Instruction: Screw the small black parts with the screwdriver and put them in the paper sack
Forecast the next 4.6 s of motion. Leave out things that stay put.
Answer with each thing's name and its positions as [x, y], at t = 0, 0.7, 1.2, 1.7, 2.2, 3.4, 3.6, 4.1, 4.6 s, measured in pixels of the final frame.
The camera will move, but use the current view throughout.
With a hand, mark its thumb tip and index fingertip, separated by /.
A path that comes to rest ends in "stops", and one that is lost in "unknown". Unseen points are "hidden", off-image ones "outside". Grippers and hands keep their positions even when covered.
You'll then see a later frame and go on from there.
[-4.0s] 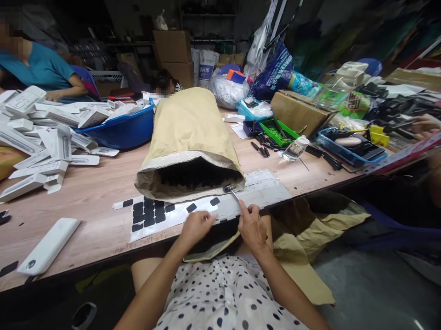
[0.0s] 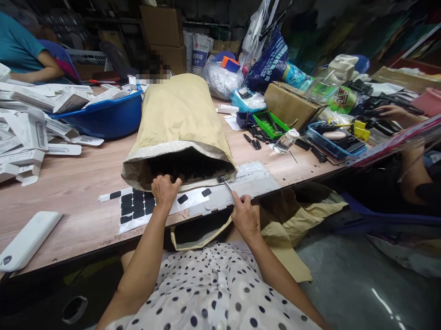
small metal hammer with black grip: [230, 191] [235, 194] [217, 203] [219, 201] [234, 192] stops
left hand: [177, 179]/[175, 181] [201, 195]/[201, 193] [202, 196]/[203, 193] [203, 196]/[204, 194] [199, 190]/[201, 198] [211, 234]/[212, 236] [209, 188]/[207, 196] [192, 175]/[189, 169] [197, 194]/[197, 191]
right hand: [238, 204]/[231, 192] [238, 205]/[234, 193] [225, 215]/[217, 202] [226, 214]/[218, 200] [241, 206]/[235, 195] stops

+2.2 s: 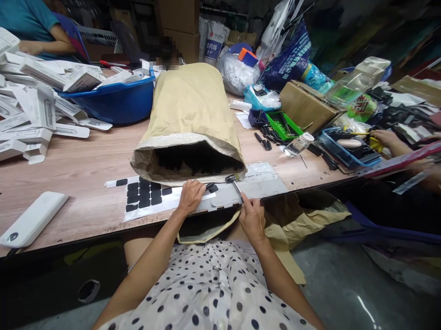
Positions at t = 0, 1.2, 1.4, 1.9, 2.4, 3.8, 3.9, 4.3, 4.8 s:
small metal hammer with black grip: [238, 191] [237, 190] [236, 189] [236, 190] [236, 190] [221, 200] [220, 202] [239, 190] [239, 190]
small black plastic part: hidden hidden hidden hidden [200, 187] [205, 190] [205, 190] [208, 186] [209, 189]
left hand: [204, 186]/[205, 193] [213, 230]/[213, 232] [215, 185]/[212, 192] [198, 169]/[195, 163] [201, 189]/[202, 187] [207, 192]/[210, 190] [207, 192]/[210, 190] [206, 187]/[209, 189] [208, 188]/[210, 191]
right hand: [245, 206]/[240, 193] [243, 204]/[238, 193] [243, 205]/[238, 193] [243, 204]/[237, 192] [243, 204]/[238, 192] [229, 215]/[221, 201] [227, 216]/[219, 201] [246, 206]/[240, 194] [245, 207]/[240, 194]

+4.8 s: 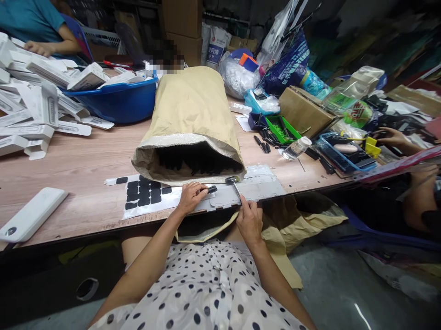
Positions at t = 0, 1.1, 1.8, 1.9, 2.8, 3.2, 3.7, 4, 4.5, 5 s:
small metal hammer with black grip: [238, 192] [237, 191] [238, 192] [237, 192] [224, 201] [223, 201] [240, 190] stops
left hand: [206, 189]/[208, 191] [214, 201]/[213, 207] [207, 193]/[208, 190] [207, 193]/[209, 189] [206, 193]/[209, 190] [206, 193]/[209, 190] [205, 188]/[209, 187] [205, 187]/[209, 186] [201, 227]/[204, 226] [214, 223]/[213, 225]
right hand: [243, 208]/[239, 195] [243, 208]/[238, 195] [241, 208]/[238, 195] [242, 207]/[239, 194] [229, 214]/[223, 200] [229, 213]/[223, 200] [244, 209]/[240, 195] stops

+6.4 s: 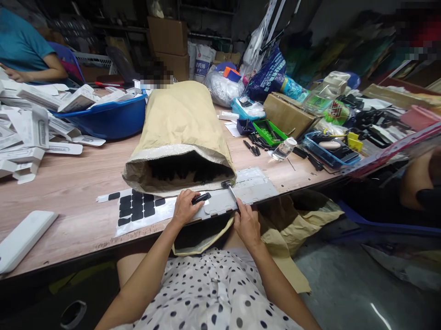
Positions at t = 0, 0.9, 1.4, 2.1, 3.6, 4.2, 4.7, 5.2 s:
small metal hammer with black grip: [234, 195] [241, 200] [221, 208] [210, 210] [229, 198] [228, 198] [228, 198] [226, 202]
left hand: [201, 202]/[201, 197] [199, 201]/[201, 197] [199, 201]/[202, 198] [200, 202]/[203, 201] [207, 241]/[208, 238] [194, 182]/[192, 186] [201, 203]/[202, 198] [201, 200]/[203, 198]
right hand: [238, 214]/[236, 199] [241, 212]/[238, 200] [225, 216]/[217, 202] [217, 216]/[207, 205] [234, 207]/[227, 196] [233, 208]/[225, 195] [233, 207]/[226, 195] [230, 207]/[223, 198]

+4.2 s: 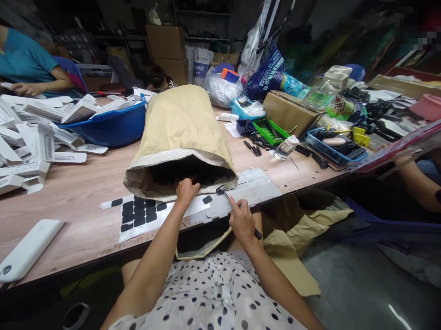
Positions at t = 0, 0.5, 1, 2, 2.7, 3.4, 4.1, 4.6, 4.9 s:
left hand: [196, 185]/[194, 189] [204, 206]/[204, 201] [203, 203]/[205, 200] [206, 207]/[205, 200] [201, 198]/[203, 203] [201, 238]/[201, 244] [207, 183]/[206, 181] [194, 202]/[196, 199] [199, 203]/[201, 199]

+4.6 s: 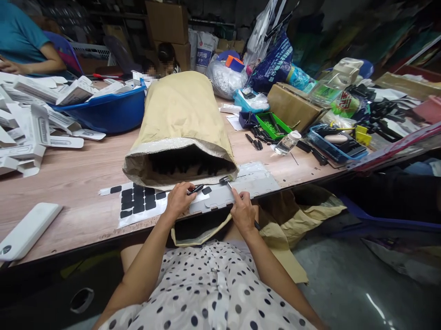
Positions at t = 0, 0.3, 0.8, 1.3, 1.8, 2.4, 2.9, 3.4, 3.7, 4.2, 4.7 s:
small metal hammer with black grip: [232, 191] [233, 190] [217, 198] [212, 202] [237, 188] stops
left hand: [193, 193]/[195, 190] [198, 194]/[199, 190] [200, 195]/[202, 191] [200, 195]/[203, 192] [200, 197]/[202, 192] [200, 192]/[202, 190] [199, 229]/[200, 232] [211, 225]/[213, 227] [203, 171]/[202, 169] [194, 190]/[195, 187] [197, 195]/[199, 192]
right hand: [238, 201]/[231, 189] [238, 199]/[232, 188] [222, 204]/[214, 194] [218, 209]/[208, 199] [243, 199]/[236, 189] [241, 200]/[235, 189] [240, 200]/[235, 189] [239, 201]/[234, 188] [239, 200]/[233, 188] [238, 201]/[232, 188] [240, 198]/[236, 188]

